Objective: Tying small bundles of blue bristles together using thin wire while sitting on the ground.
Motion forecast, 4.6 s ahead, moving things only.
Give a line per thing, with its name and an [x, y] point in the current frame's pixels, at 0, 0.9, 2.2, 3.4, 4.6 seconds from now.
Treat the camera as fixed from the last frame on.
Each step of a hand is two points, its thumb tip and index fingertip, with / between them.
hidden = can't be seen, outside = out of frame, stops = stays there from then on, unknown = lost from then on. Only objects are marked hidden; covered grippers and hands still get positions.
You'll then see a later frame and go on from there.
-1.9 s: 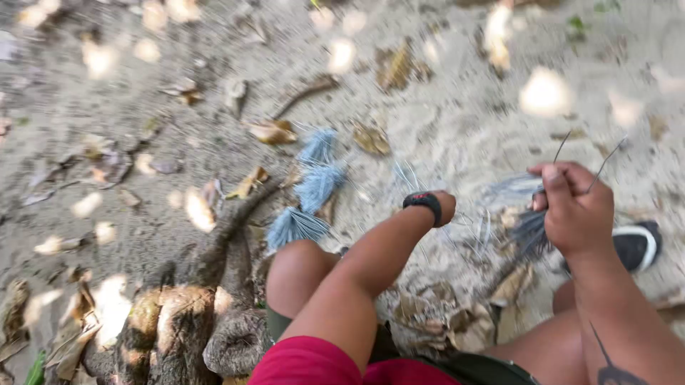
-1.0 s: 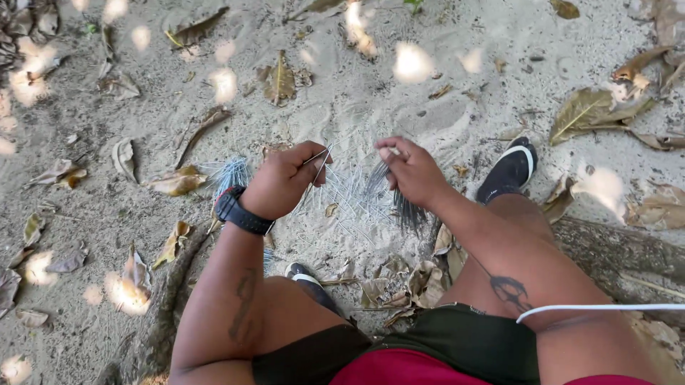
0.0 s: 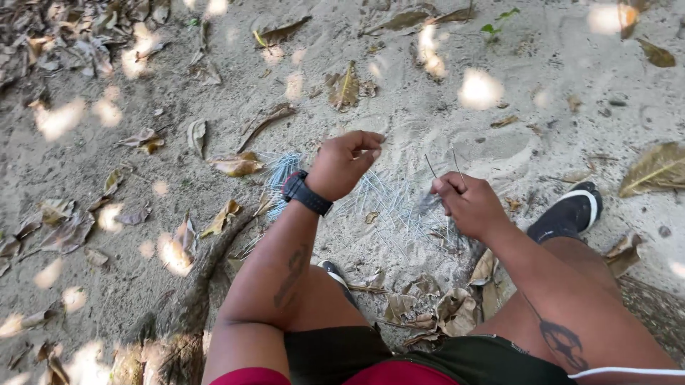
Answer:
blue bristle bundle on thin wire: [445, 212] [445, 207] [449, 214] [485, 170] [428, 196]
left hand: [377, 153]/[378, 149] [401, 180]/[399, 164] [430, 199]/[437, 187] [404, 222]/[404, 220] [377, 147]/[380, 134]
right hand: [438, 181]/[434, 197] [428, 197]/[426, 186] [448, 185]/[438, 164] [500, 156]/[497, 154] [420, 186]/[418, 187]

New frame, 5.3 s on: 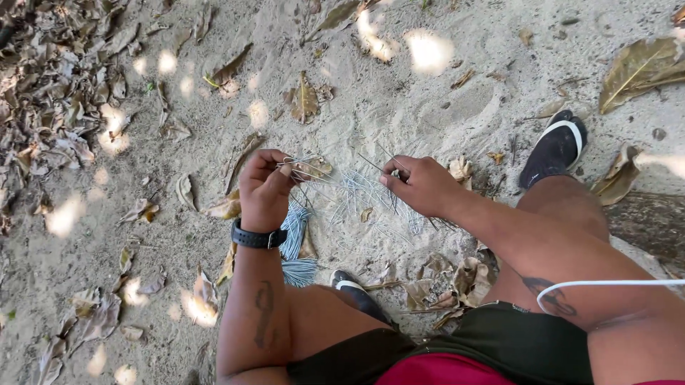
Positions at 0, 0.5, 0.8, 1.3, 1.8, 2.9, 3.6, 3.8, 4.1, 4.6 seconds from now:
blue bristle bundle on thin wire: [398, 184] [403, 185] [403, 182] [389, 190] [414, 191] [401, 190] [414, 187] [405, 175] [409, 160] [398, 170]
pinch of loose blue bristles: [304, 171] [318, 174] [324, 187] [349, 189] [364, 173] hidden hidden hidden hidden hidden
left hand: [284, 166]/[281, 161] [306, 169]/[303, 158] [314, 171]/[309, 165] [343, 184]/[340, 177] [349, 166]/[349, 160] [371, 176]/[382, 185] [424, 223]/[417, 208] [427, 219]/[421, 203] [428, 223]/[417, 198] [411, 213]/[416, 213]
right hand: [391, 181]/[388, 181] [386, 168]/[380, 148] [389, 169]/[384, 169] [378, 188]/[375, 184] [393, 189]/[392, 181] [394, 179]/[400, 170] [400, 176]/[405, 168] [406, 168]/[407, 158] [418, 156]/[416, 151] [405, 160]/[405, 156]

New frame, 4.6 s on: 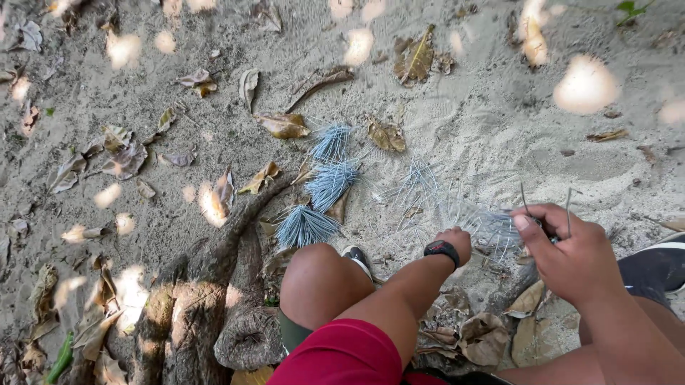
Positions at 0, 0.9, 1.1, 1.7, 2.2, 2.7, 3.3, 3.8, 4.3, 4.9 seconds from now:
blue bristle bundle on thin wire: [505, 227] [511, 239] [510, 241] [494, 247] [493, 248] [496, 247] [488, 242] [489, 247] stops
pinch of loose blue bristles: hidden [447, 186] [460, 192] [465, 202] [464, 207] [473, 216] [472, 221] [478, 220] stops
left hand: [458, 247]/[461, 248] [432, 173]/[442, 166] [443, 177]/[452, 169] [456, 186]/[458, 170] [454, 184]/[460, 172] [470, 208]/[476, 188] [471, 209]/[466, 200] [472, 213]/[465, 210] stops
right hand: [524, 225]/[521, 216] [510, 224]/[512, 215] [508, 226]/[508, 218] [489, 240]/[482, 230] [488, 241]/[482, 231] [488, 238]/[486, 222] [485, 233]/[482, 221] [482, 235]/[483, 201] [484, 234]/[481, 221] [485, 235]/[483, 223]

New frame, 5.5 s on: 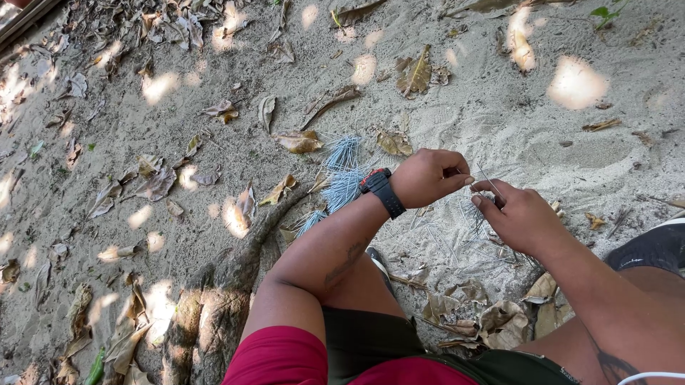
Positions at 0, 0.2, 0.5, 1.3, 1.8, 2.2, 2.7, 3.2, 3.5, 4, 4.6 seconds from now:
blue bristle bundle on thin wire: [479, 212] [479, 212] [481, 213] [526, 179] [559, 165] [563, 168] [542, 205] [506, 178] [518, 200] [508, 187] [558, 180]
left hand: [465, 181]/[462, 178] [465, 181]/[462, 179] [466, 182]/[461, 180] [456, 171]/[454, 154] [461, 237]/[467, 231] [472, 200]/[474, 201] [463, 134]/[465, 131] [467, 117]/[468, 113] [507, 124]/[505, 123] [517, 151]/[524, 126] [471, 264]/[476, 259]
right hand: [477, 198]/[479, 192] [478, 198]/[478, 192] [478, 199]/[479, 193] [532, 159]/[537, 157] [571, 154]/[565, 146] [572, 138]/[569, 133] [546, 177]/[549, 176] [502, 154]/[507, 157] [525, 168]/[524, 175] [522, 168]/[536, 143] [580, 153]/[583, 156]

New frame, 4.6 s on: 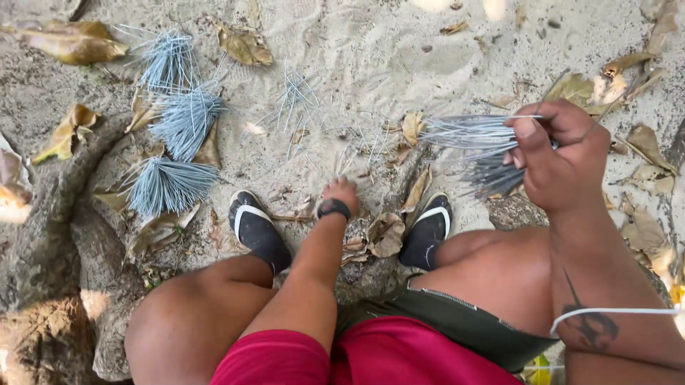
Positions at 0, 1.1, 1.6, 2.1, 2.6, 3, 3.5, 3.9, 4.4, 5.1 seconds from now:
blue bristle bundle on thin wire: [490, 150] [437, 177] [461, 186] [444, 186] [437, 182] [426, 166] [430, 168] [444, 181] [454, 184] [436, 169]
left hand: [350, 199]/[351, 191] [320, 137]/[327, 139] [387, 119]/[369, 117] [418, 155]/[403, 131] [347, 189]/[330, 169] [351, 196]/[327, 179] [352, 196]/[342, 182] [355, 134]/[361, 124] [385, 153]/[397, 154] [344, 199]/[326, 187]
right hand: [518, 123]/[514, 123] [440, 156]/[433, 147] [452, 158]/[451, 165] [440, 155]/[435, 142] [446, 158]/[434, 127] [432, 144]/[421, 131] [432, 148]/[422, 139] [444, 157]/[432, 149] [452, 144]/[447, 114] [447, 137]/[446, 135]

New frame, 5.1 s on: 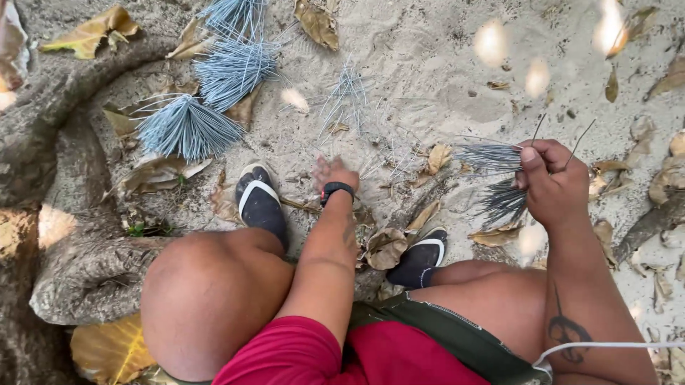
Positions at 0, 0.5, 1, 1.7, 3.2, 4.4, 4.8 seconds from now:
blue bristle bundle on thin wire: [499, 173] [498, 179] [491, 190] [501, 184] [498, 196] [495, 197] [493, 192]
left hand: [352, 175]/[335, 158] [352, 148]/[353, 154] [421, 105]/[408, 121] [383, 172]/[366, 158] [449, 137]/[445, 139] [461, 144]/[466, 121] [372, 206]/[367, 190]
right hand: [526, 151]/[520, 150] [518, 160]/[513, 158] [505, 168]/[495, 165] [525, 169]/[521, 148] [503, 182]/[501, 169] [520, 186]/[526, 156] [509, 182]/[500, 166]

